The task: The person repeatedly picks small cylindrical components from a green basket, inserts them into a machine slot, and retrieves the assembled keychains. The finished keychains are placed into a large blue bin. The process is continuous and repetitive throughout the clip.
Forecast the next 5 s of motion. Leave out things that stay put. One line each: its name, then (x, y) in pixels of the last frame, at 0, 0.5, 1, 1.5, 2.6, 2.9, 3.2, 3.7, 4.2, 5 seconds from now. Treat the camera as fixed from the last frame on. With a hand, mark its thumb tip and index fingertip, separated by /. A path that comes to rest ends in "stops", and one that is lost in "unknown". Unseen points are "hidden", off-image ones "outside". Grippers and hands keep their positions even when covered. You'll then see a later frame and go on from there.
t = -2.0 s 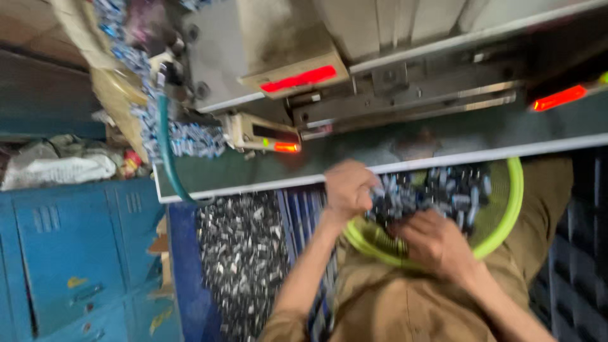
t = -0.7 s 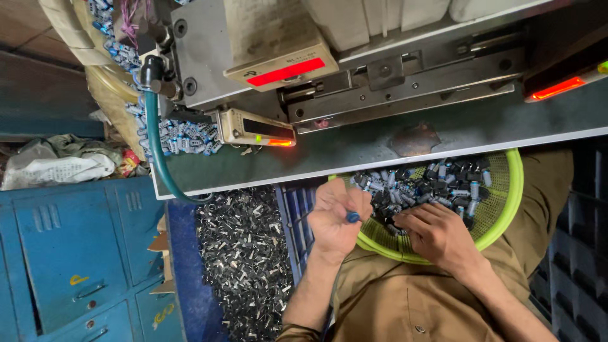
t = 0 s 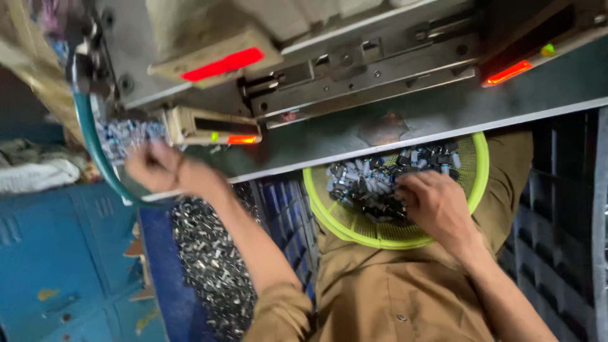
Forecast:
blue-tipped grey lock cylinder: hidden hidden (380, 192) (386, 190) (385, 185) (409, 170) (415, 152) (376, 27) (386, 33) hidden
black-headed keys on ring: hidden hidden (363, 194) (370, 199) (337, 203) (361, 194) hidden hidden hidden hidden
left hand: (152, 142)/(135, 142) (346, 200)/(342, 191) (376, 198)/(375, 186) (361, 213)/(370, 204) (354, 205)/(355, 202) (379, 193)/(372, 187) (342, 216)/(347, 208) (299, 209)/(339, 205) (324, 202)/(328, 199) (374, 199)/(365, 190)
right hand: (399, 191)/(398, 183) (379, 178)/(383, 164) (395, 199)/(384, 180) (386, 191)/(401, 186) (374, 195)/(371, 179) (404, 180)/(406, 168) (402, 160)/(411, 151) (367, 25)/(358, 24) (389, 193)/(386, 182) (394, 203)/(395, 187)

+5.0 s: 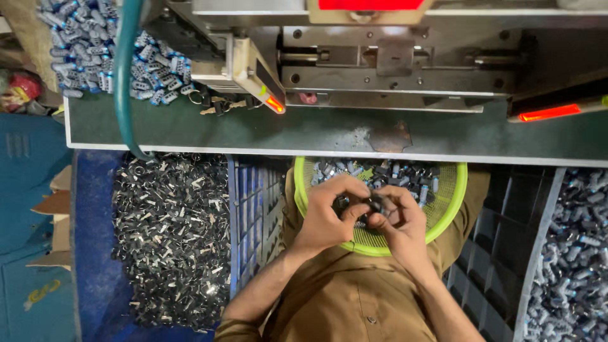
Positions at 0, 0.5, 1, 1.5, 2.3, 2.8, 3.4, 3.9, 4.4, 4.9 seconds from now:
blue-tipped grey lock cylinder: (377, 204) (389, 207) (395, 211) (410, 150) (396, 57) (396, 57) hidden hidden hidden hidden
black-headed keys on ring: (346, 202) (368, 205) (369, 211) hidden hidden hidden hidden hidden hidden hidden
blue-tipped grey lock cylinder: hidden hidden hidden hidden hidden hidden (389, 206) (430, 154) (404, 60) (392, 55)
black-headed keys on ring: hidden hidden hidden hidden hidden (340, 205) (359, 208) (349, 201) hidden hidden
left hand: (366, 203)/(361, 192) (377, 211)/(376, 198) (376, 214)/(370, 210) (264, 221)/(312, 214) (345, 198)/(344, 192) (351, 218)/(357, 205) (369, 211)/(367, 201) (347, 199)/(350, 193) (350, 214)/(354, 222) (367, 215)/(363, 201)
right hand: (374, 212)/(377, 196) (383, 211)/(399, 199) (394, 205)/(417, 206) (408, 152)/(432, 145) (410, 210)/(402, 207) (382, 224)/(388, 204) (386, 210)/(405, 203) (417, 155)/(445, 143) (429, 80)/(415, 68) (379, 213)/(377, 207)

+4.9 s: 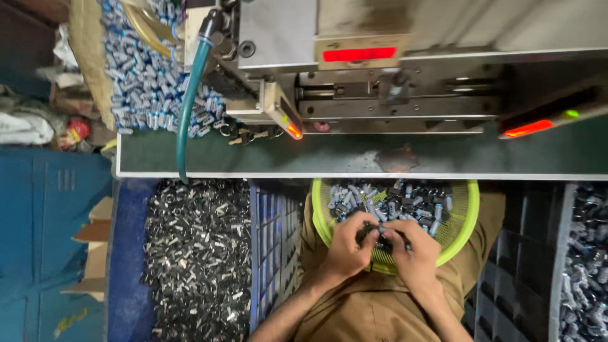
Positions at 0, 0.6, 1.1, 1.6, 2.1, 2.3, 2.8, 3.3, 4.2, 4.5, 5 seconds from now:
blue-tipped grey lock cylinder: (383, 230) (364, 208) (369, 208) (384, 193) (474, 151) (473, 142) (414, 82) (402, 88) hidden hidden hidden
black-headed keys on ring: (366, 233) (347, 218) (348, 219) (358, 211) (340, 221) (249, 204) hidden hidden hidden hidden hidden
blue-tipped grey lock cylinder: hidden hidden hidden hidden hidden hidden hidden hidden (396, 213) (411, 186) (396, 89)
black-headed keys on ring: hidden hidden hidden hidden hidden hidden hidden hidden (381, 212) (357, 218) (349, 245)
left hand: (381, 234)/(377, 221) (357, 223)/(351, 208) (357, 213)/(353, 209) (364, 208)/(360, 201) (332, 210)/(333, 204) (251, 215)/(258, 211) (215, 240)/(241, 212) (404, 198)/(405, 198) (378, 238)/(386, 222) (353, 223)/(361, 217) (353, 243)/(356, 242)
right hand: (394, 235)/(392, 228) (370, 205)/(370, 200) (371, 212)/(379, 200) (388, 196)/(409, 182) (478, 149)/(476, 142) (464, 156)/(487, 137) (430, 81)/(424, 80) (447, 161)/(443, 155) (402, 217)/(411, 208) (407, 195)/(424, 178) (407, 99)/(402, 86)

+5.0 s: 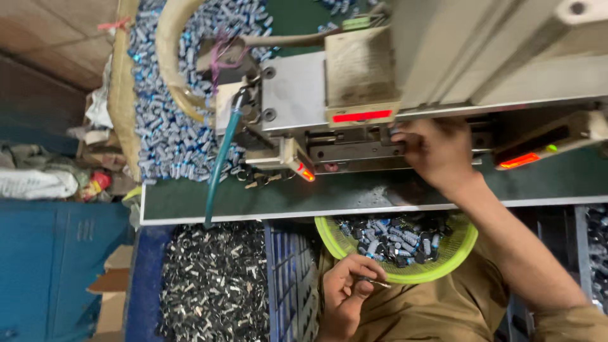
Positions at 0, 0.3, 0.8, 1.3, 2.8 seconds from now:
blue-tipped grey lock cylinder: hidden (388, 256) (401, 248) (444, 193) (411, 126)
left hand: (371, 278)/(374, 277) (371, 265)/(380, 275) (389, 254)/(384, 251) (355, 301)/(362, 267) (390, 279)/(383, 268)
right hand: (407, 138)/(400, 127) (409, 220)/(391, 198) (403, 251)/(412, 229) (446, 186)/(466, 186) (435, 248)/(426, 240)

